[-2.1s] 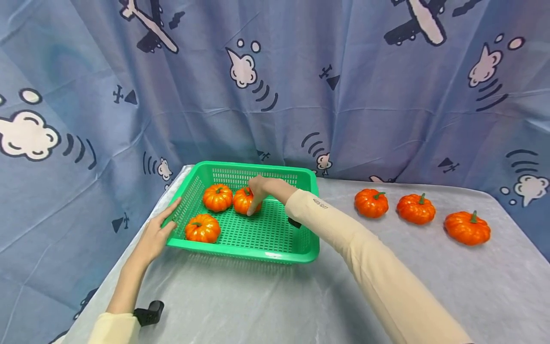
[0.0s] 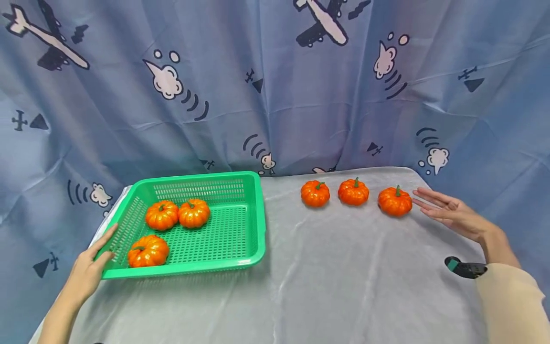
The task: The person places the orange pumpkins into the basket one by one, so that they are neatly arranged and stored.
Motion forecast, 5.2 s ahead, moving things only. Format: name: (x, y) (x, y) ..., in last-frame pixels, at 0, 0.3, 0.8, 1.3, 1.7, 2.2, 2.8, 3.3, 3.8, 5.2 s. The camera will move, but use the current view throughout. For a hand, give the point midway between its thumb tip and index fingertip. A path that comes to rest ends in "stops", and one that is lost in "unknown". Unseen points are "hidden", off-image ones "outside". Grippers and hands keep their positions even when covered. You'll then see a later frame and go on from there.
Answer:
small orange pumpkin: (394, 202) (394, 202) (394, 202) (391, 197) (380, 171) (301, 152) (237, 179) (219, 217) (213, 241) (200, 247)
right hand: (428, 200) (426, 197) (404, 194) (400, 195) (386, 170) (310, 151) (246, 181) (228, 218) (225, 239) (220, 245)

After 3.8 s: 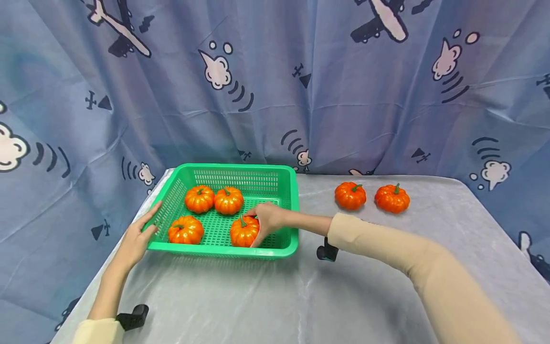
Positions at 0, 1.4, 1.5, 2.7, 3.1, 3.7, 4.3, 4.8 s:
small orange pumpkin: (246, 232) (233, 236) (231, 236) (218, 235) stops
right hand: (257, 231) (251, 236) (250, 236) (249, 223) (310, 194) (424, 190) (408, 197) (403, 193)

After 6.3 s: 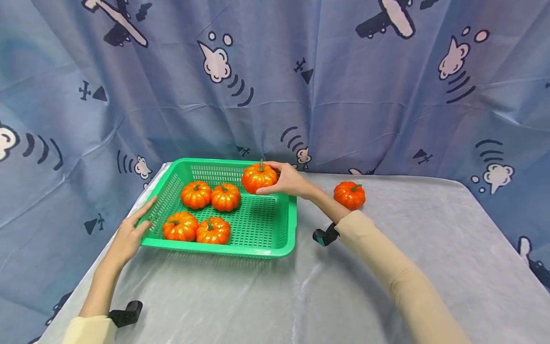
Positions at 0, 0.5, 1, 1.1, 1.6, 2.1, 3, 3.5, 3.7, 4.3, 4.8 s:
small orange pumpkin: (260, 179) (255, 187) (255, 200) stops
right hand: (269, 177) (263, 186) (264, 198) (267, 199) (267, 200) (268, 200) (297, 182) (370, 187) (384, 190) (383, 193) (366, 188)

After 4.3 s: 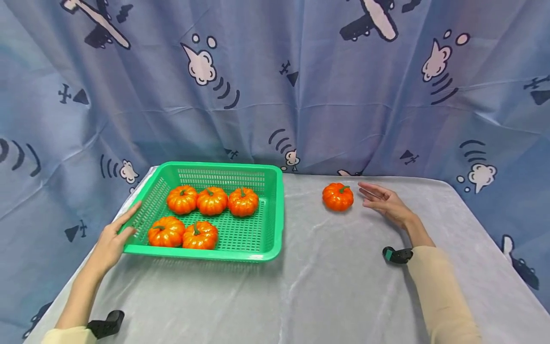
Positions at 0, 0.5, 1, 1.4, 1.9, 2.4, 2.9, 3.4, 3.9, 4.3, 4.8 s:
small orange pumpkin: (338, 197) (338, 197) (325, 191) (314, 179) (281, 180) (245, 217) (233, 233) (236, 237) stops
right hand: (371, 194) (354, 189) (335, 189) (325, 177) (295, 177) (258, 211) (243, 231) (245, 239) (253, 246) (252, 244) (252, 240)

